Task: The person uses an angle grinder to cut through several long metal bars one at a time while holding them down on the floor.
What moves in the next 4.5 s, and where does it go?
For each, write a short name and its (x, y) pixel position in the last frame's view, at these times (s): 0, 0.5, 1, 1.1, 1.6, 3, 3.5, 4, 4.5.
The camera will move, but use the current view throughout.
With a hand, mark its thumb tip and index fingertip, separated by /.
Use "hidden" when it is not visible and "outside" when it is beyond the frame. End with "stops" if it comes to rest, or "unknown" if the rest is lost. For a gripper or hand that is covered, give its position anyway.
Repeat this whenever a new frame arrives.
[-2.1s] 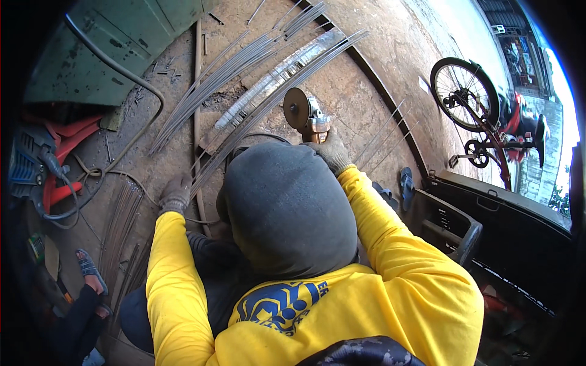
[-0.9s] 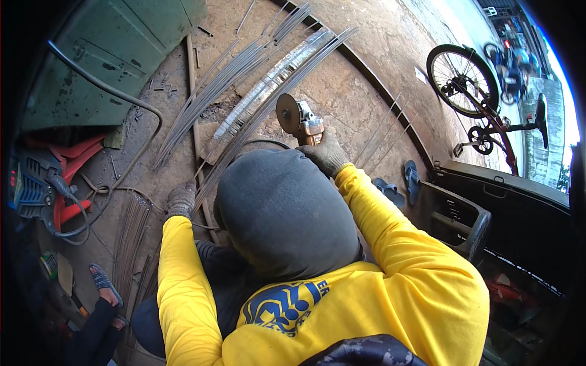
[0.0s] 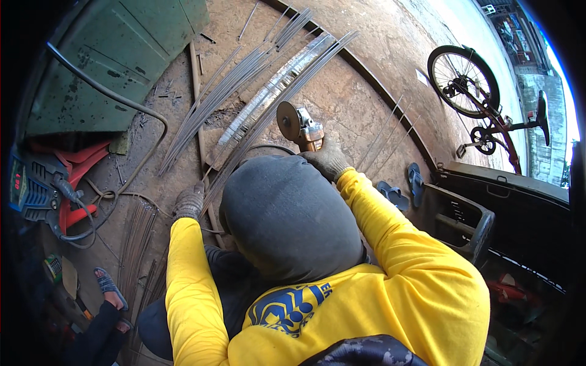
angle grinder: (302, 128) (301, 128) (300, 128) (300, 128) (301, 128) (264, 127) (265, 126) (261, 125) (276, 120)
long thin metal rod: (248, 120) (248, 120) (248, 120) (247, 121) hidden (238, 134) stops
right hand: (299, 156)/(317, 140) (298, 157)/(316, 140) (298, 157)/(314, 140) (299, 157)/(315, 140) (300, 157)/(317, 139) (274, 152)/(286, 120) (274, 152)/(286, 118) (270, 152)/(282, 119) (282, 148)/(296, 122)

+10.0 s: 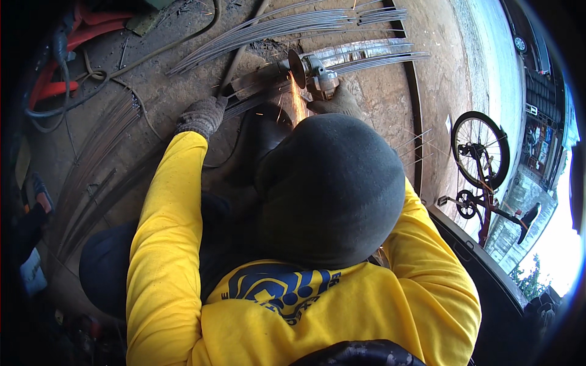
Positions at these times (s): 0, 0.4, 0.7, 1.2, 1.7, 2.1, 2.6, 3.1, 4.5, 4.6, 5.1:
angle grinder: (314, 75) (317, 81) (319, 81) (318, 78) (315, 76) (318, 81) (317, 77) (315, 75) (318, 70) (324, 67) (341, 84)
right hand: (309, 104)/(336, 81) (312, 112)/(336, 91) (314, 111)/(337, 92) (312, 107)/(334, 87) (309, 105)/(335, 84) (313, 112)/(337, 90) (313, 106)/(335, 85) (311, 104)/(334, 82) (311, 99)/(336, 82) (314, 96)/(340, 82) (328, 112)/(352, 99)

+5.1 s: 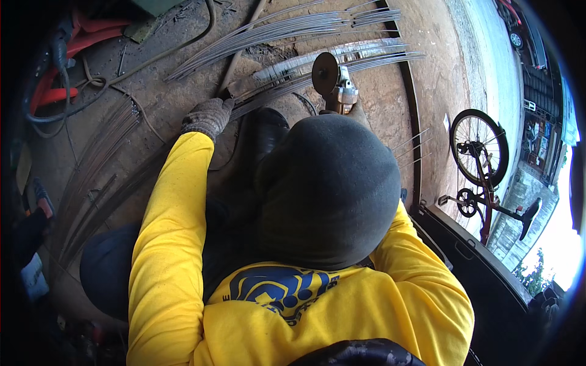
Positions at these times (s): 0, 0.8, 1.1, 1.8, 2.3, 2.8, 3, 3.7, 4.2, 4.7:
angle grinder: (337, 86) (343, 91) (343, 94) (340, 99) (340, 99) (344, 103) (341, 102) (337, 102) (337, 101) (332, 101)
long thin metal rod: (287, 77) (269, 80) (266, 81) (281, 73) (274, 73) (287, 73) (279, 72) (285, 72) stops
left hand: (231, 98)/(217, 106) (203, 111)/(195, 111) (201, 114)/(196, 112) (201, 111)/(194, 113) (187, 122)/(183, 118) (213, 111)/(205, 109) (201, 113)/(192, 113) (211, 104)/(197, 110) (216, 104)/(202, 112) (215, 104)/(203, 112)
right hand: (324, 114)/(348, 100) (327, 118)/(351, 110) (326, 120)/(350, 113) (325, 126)/(347, 118) (325, 126)/(346, 116) (331, 128)/(351, 122) (328, 127)/(347, 119) (327, 127)/(345, 119) stops

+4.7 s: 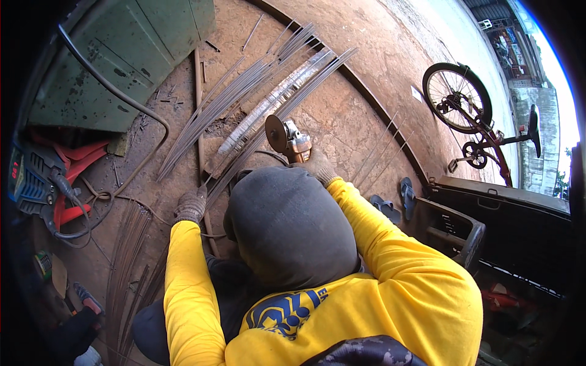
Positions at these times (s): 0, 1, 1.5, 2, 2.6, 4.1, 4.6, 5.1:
angle grinder: (289, 141) (289, 142) (289, 141) (288, 141) (274, 139) (261, 139) (277, 134) (272, 136)
long thin metal rod: (250, 131) (250, 130) (249, 131) (249, 131) (242, 144) (239, 146) (247, 140) (247, 141)
right hand: (291, 167)/(309, 149) (290, 168)/(307, 150) (290, 167)/(307, 149) (290, 166)/(307, 148) (277, 162)/(295, 140) (268, 163)/(282, 136) (281, 161)/(296, 138) (278, 162)/(291, 137)

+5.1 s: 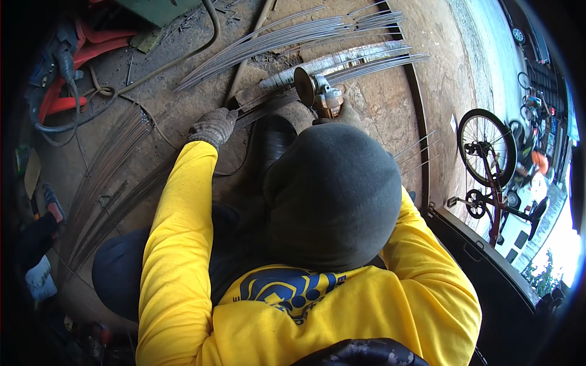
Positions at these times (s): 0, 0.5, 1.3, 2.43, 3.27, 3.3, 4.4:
right hand: (316, 122)/(337, 104) (314, 121)/(335, 101) (314, 124)/(337, 104) (321, 122)/(341, 110) (316, 119)/(337, 98) (317, 118)/(337, 97) (314, 111)/(337, 88)

